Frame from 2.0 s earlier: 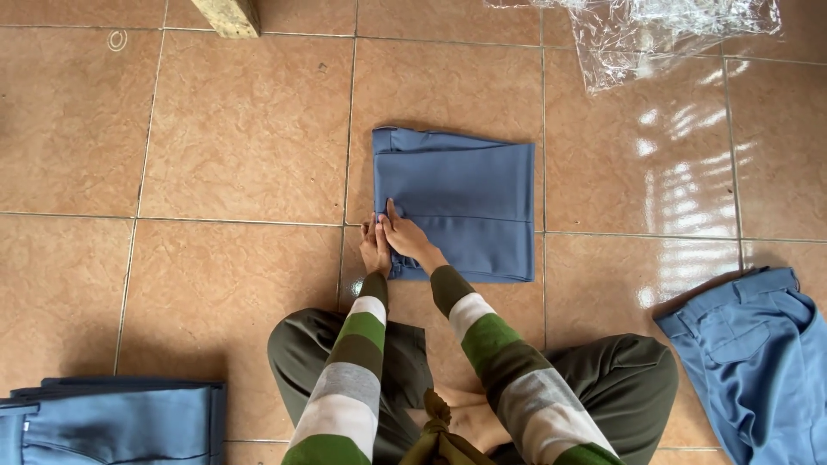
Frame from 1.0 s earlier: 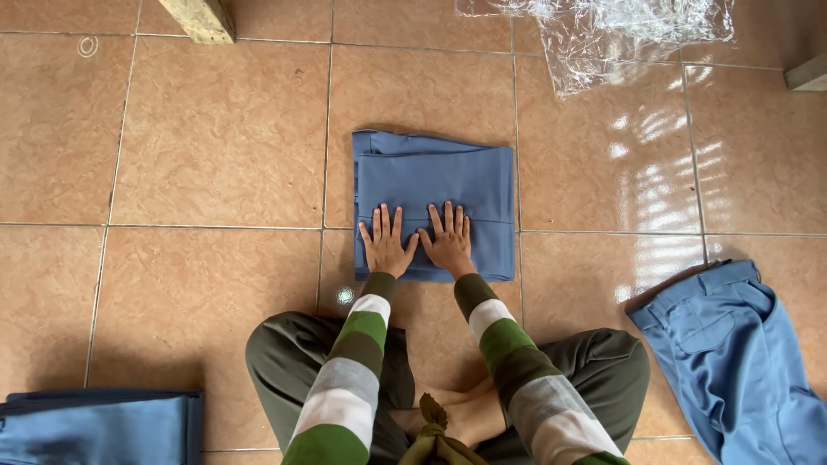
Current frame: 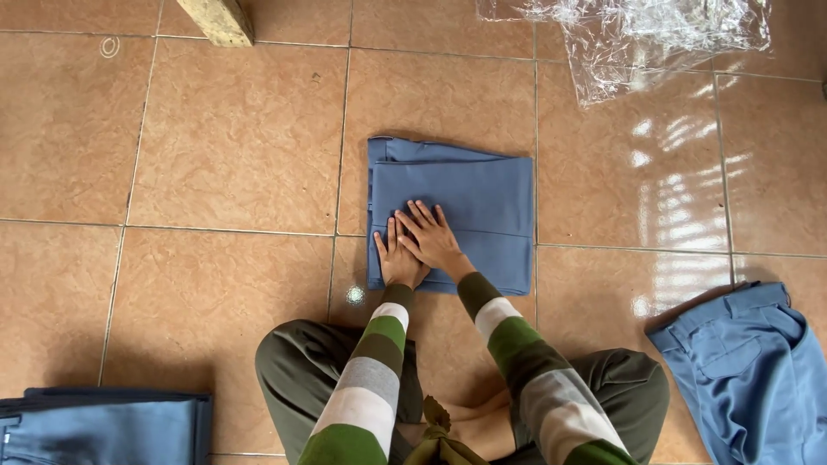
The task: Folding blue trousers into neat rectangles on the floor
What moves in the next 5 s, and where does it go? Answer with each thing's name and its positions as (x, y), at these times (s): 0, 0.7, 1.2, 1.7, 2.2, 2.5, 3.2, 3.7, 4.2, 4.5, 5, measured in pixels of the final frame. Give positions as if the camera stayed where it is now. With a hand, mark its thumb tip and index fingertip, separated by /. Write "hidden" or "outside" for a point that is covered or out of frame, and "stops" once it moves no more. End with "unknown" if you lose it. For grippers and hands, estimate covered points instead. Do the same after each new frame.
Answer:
blue trousers: (451, 216) (452, 221) (456, 220) (460, 232) (460, 233) (461, 233) (458, 232) (524, 226) (501, 202) (453, 223) (450, 217)
left hand: (427, 247)/(413, 218) (429, 243)/(419, 213) (455, 247)/(439, 221) (443, 260)/(438, 230) (443, 255)/(430, 227) (443, 255)/(430, 227) (441, 254)/(429, 226) (498, 241)/(495, 229) (416, 231)/(410, 225) (384, 229)/(369, 219) (432, 247)/(417, 219)
right hand: (397, 238)/(396, 212) (493, 209)/(513, 180) (486, 257)/(524, 254) (440, 254)/(447, 226) (500, 238)/(515, 213) (437, 234)/(444, 205) (496, 248)/(524, 244) (534, 240)/(535, 210) (451, 212)/(462, 189) (391, 263)/(398, 221) (453, 249)/(469, 220)

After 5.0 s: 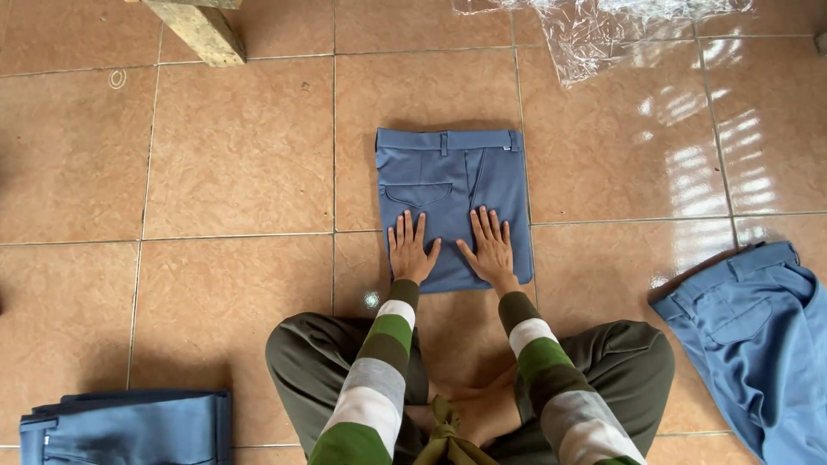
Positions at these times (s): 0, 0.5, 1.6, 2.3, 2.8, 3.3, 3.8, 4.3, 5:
blue trousers: (454, 209) (452, 204) (447, 211) (468, 227) (406, 232) (195, 372) outside outside outside
left hand: (439, 240)/(422, 214) (438, 235)/(408, 208) (405, 230)/(376, 225) (424, 213)/(402, 218) (347, 248)/(344, 253) (130, 459)/(141, 445) outside outside outside
right hand: (458, 239)/(472, 211) (483, 201)/(507, 178) (487, 219)/(511, 209) (507, 229)/(525, 214) (451, 232)/(467, 207) (210, 367)/(235, 311) outside outside outside/(198, 458)

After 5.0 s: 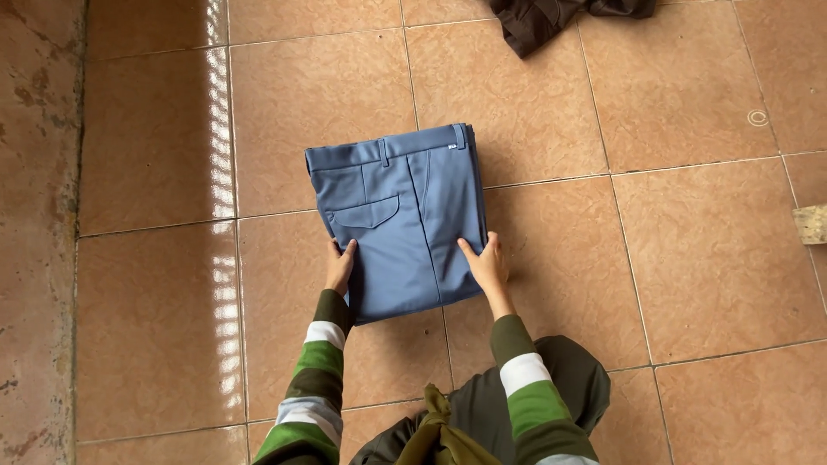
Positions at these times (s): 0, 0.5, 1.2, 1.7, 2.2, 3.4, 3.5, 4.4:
blue trousers: (399, 222) (405, 217) (417, 230) (421, 231) (424, 202) (424, 202) (424, 202) hidden
left hand: (356, 239)/(346, 238) (410, 233)/(388, 205) (406, 243)/(380, 215) (411, 243)/(384, 216) (427, 218)/(401, 192) (729, 463)/(764, 431) outside/(770, 459) outside
right hand: (459, 239)/(486, 235) (427, 255)/(439, 224) (428, 227)/(450, 198) (463, 242)/(485, 221) (506, 254)/(531, 232) outside outside outside

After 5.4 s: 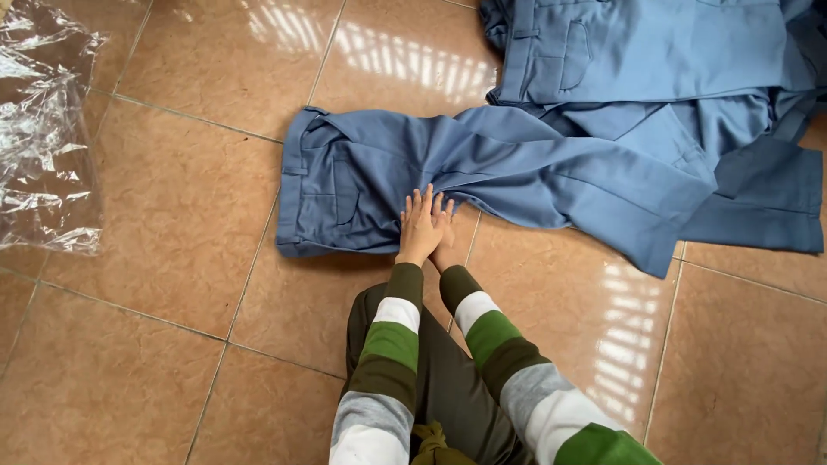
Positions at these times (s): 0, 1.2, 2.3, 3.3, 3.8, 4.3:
blue trousers: (478, 174) (411, 189) (142, 354) (263, 327) (198, 366) (191, 383)
left hand: (442, 216)/(428, 184) (349, 222)/(341, 226) (171, 412)/(141, 434) (241, 418)/outside (227, 384)/(202, 376) (133, 419)/(137, 415)
right hand: (426, 219)/(439, 201) (441, 190)/(449, 182) (205, 289)/(223, 262) (308, 241)/(290, 216) (147, 359)/(166, 318) (203, 379)/(180, 362)

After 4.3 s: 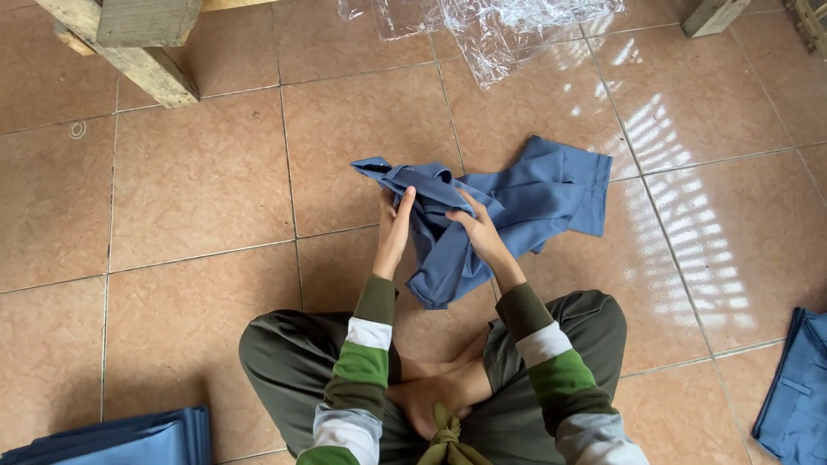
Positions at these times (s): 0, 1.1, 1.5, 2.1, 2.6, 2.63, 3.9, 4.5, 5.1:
blue trousers: (485, 217) (483, 226) (488, 227) (503, 208) (436, 199) (435, 199) (397, 154) (405, 159) (430, 74)
left hand: (415, 181)/(396, 176) (383, 218)/(404, 200) (428, 212)/(429, 181) (437, 196)/(436, 186) (330, 133)/(344, 119) (322, 132)/(335, 118) (249, 61)/(252, 43) (256, 68)/(254, 48) (232, 84)/(227, 65)
right hand: (444, 211)/(445, 185) (511, 193)/(497, 173) (444, 212)/(433, 188) (439, 208)/(449, 184) (473, 206)/(478, 193) (476, 209)/(481, 194) (446, 205)/(454, 184) (450, 177)/(454, 169) (569, 80)/(571, 67)

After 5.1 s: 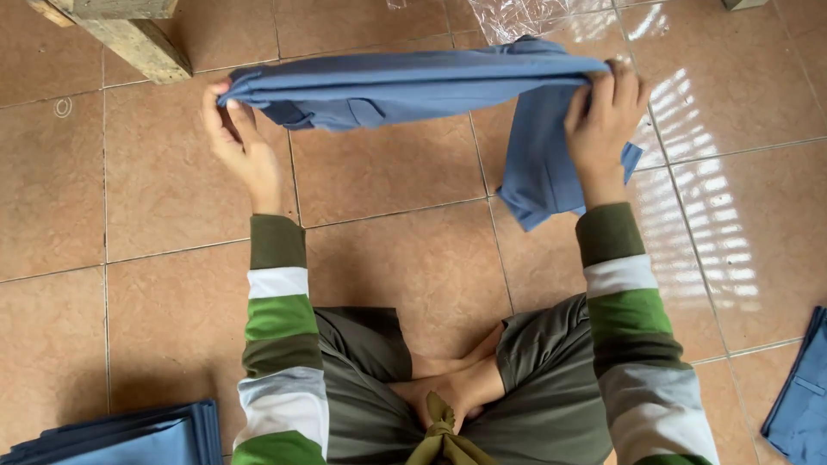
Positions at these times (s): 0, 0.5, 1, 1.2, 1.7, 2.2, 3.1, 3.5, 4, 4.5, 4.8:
blue trousers: (439, 84) (452, 184) (432, 183) (406, 186) (390, 187) (379, 206) (358, 192) (354, 200) (343, 202) (345, 210) (344, 201)
left hand: (236, 101)/(230, 82) (308, 236)/(284, 220) (376, 229)/(350, 206) (339, 233)/(308, 211) (373, 229)/(333, 219) (370, 241)/(330, 222) (330, 228)/(311, 219) (332, 236)/(306, 228) (331, 240)/(309, 229) (345, 246)/(311, 234) (346, 246)/(309, 234)
right hand: (587, 84)/(589, 71) (467, 234)/(463, 231) (460, 236)/(452, 233) (476, 224)/(473, 226) (461, 218)/(466, 222) (514, 246)/(511, 236) (493, 229)/(491, 230) (487, 241)/(486, 236) (489, 199)/(497, 206) (546, 242)/(535, 229) (556, 148)/(547, 143)

